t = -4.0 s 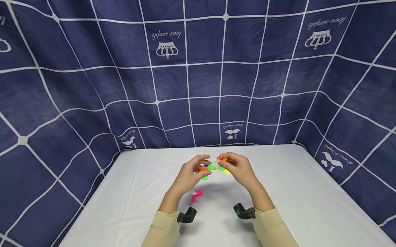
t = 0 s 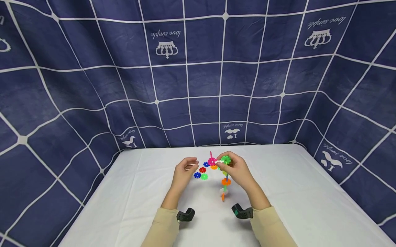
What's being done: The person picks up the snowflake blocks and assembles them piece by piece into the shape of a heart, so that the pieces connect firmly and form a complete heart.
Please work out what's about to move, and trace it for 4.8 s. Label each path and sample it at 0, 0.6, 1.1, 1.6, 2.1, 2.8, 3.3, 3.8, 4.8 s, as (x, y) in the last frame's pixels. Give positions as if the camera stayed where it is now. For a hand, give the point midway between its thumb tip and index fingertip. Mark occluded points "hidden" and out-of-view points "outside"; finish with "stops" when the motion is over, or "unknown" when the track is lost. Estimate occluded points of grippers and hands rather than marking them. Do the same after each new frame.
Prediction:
blue snowflake block: (197, 175) (197, 175) (198, 177) (198, 179) (196, 175) (201, 160) (203, 158) (206, 159) (209, 162)
left hand: (195, 164) (196, 174) (195, 178) (197, 179) (195, 179) (200, 161) (201, 159) (203, 158) (207, 162)

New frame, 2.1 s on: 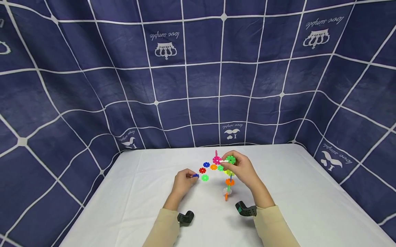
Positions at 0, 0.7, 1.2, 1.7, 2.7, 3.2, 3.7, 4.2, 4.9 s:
multicolored snowflake block chain: (230, 173) (231, 175) (228, 165) (226, 166) (227, 168) (227, 168) (226, 168) (230, 166) (233, 176)
blue snowflake block: (195, 176) (200, 161) (201, 158) (205, 159) (208, 162) (209, 162) (210, 162) (213, 157) (219, 151)
left hand: (194, 179) (200, 162) (200, 159) (202, 158) (206, 162) (206, 161) (208, 162) (205, 159) (203, 171)
right hand: (220, 163) (217, 158) (210, 162) (209, 163) (209, 167) (209, 167) (210, 168) (214, 162) (218, 155)

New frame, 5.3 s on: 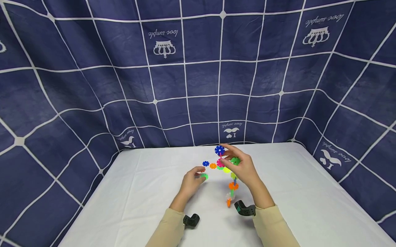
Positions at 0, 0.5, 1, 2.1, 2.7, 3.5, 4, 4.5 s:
blue snowflake block: (220, 150) (220, 150) (219, 151) (218, 152) (217, 153) (212, 157) stops
green snowflake block: (204, 176) (203, 178) (200, 182) (198, 161) (200, 160) (204, 160) stops
left hand: (203, 176) (202, 179) (201, 183) (202, 162) (205, 159) (208, 160) stops
right hand: (219, 154) (220, 154) (219, 154) (218, 155) (215, 157) (212, 161) stops

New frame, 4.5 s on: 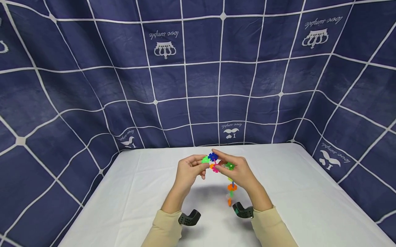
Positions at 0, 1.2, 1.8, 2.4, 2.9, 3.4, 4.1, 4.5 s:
blue snowflake block: (213, 157) (215, 157) (220, 152) (223, 152) stops
green snowflake block: (206, 160) (208, 159) (213, 154) (215, 153) stops
left hand: (207, 163) (207, 162) (202, 168) (201, 168) (200, 172) (200, 174) (198, 174) (201, 167)
right hand: (212, 161) (213, 161) (217, 157) (220, 155) stops

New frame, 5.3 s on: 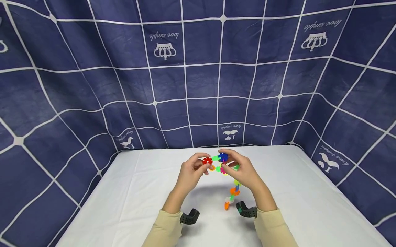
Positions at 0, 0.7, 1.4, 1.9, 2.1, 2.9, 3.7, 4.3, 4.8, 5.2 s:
multicolored snowflake block chain: (237, 183) (238, 182) (238, 182) (236, 181) (237, 181) (240, 180) (247, 178) stops
blue snowflake block: (223, 157) (224, 159) (225, 160) (225, 162) (226, 162) (229, 159) (239, 154) stops
green snowflake block: (215, 158) (217, 161) (218, 163) (217, 165) (218, 165) (222, 160) (232, 155) stops
red snowflake block: (207, 161) (208, 162) (209, 163) (209, 165) (210, 165) (214, 161) (224, 155) stops
yellow snowflake block: hidden hidden hidden hidden hidden hidden (229, 169) (229, 169) (227, 174) (222, 181)
yellow snowflake block: (226, 172) (226, 172) (226, 172) (226, 172) (226, 172) (226, 172) (226, 172) (226, 172) (224, 174) (219, 180)
left hand: (209, 162) (209, 164) (211, 166) (212, 167) (212, 167) (209, 162) (219, 171) (228, 170) (227, 176) (222, 184)
right hand: (218, 160) (219, 162) (218, 165) (216, 166) (217, 166) (221, 162) (232, 155) stops

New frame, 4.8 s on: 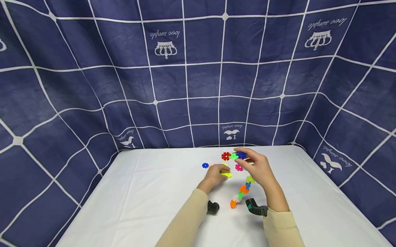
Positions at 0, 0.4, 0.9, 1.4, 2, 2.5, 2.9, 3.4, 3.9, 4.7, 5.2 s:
multicolored snowflake block chain: (249, 180) (250, 180) (249, 181) (249, 181) (245, 181) (239, 180) (237, 180) (241, 180) stops
blue snowflake block: (241, 156) (241, 156) (240, 156) (238, 157) (235, 158) (232, 157) (229, 157) (234, 158) (234, 161) hidden hidden
green snowflake block: (234, 156) (234, 157) (232, 158) (231, 158) (228, 159) (224, 157) (221, 158) (227, 157) (226, 161) stops
red snowflake block: (226, 156) (226, 157) (224, 158) (223, 158) (219, 159) (215, 157) (213, 158) (219, 156) (218, 160) stops
yellow snowflake block: (228, 174) (222, 181) (214, 188) (209, 186) (207, 165) (206, 161) (204, 158) (206, 158) (209, 160) (210, 164) (211, 164)
yellow snowflake block: (225, 175) (220, 181) (213, 187) (206, 193) stops
left hand: (228, 176) (223, 184) (214, 193) (209, 190) (208, 168) (206, 161) (204, 158) (206, 158) (209, 160) (211, 165) (212, 165)
right hand: (235, 156) (234, 157) (233, 157) (232, 158) (228, 159) (224, 159) (221, 159) (225, 159) (223, 163) (223, 166) (221, 166)

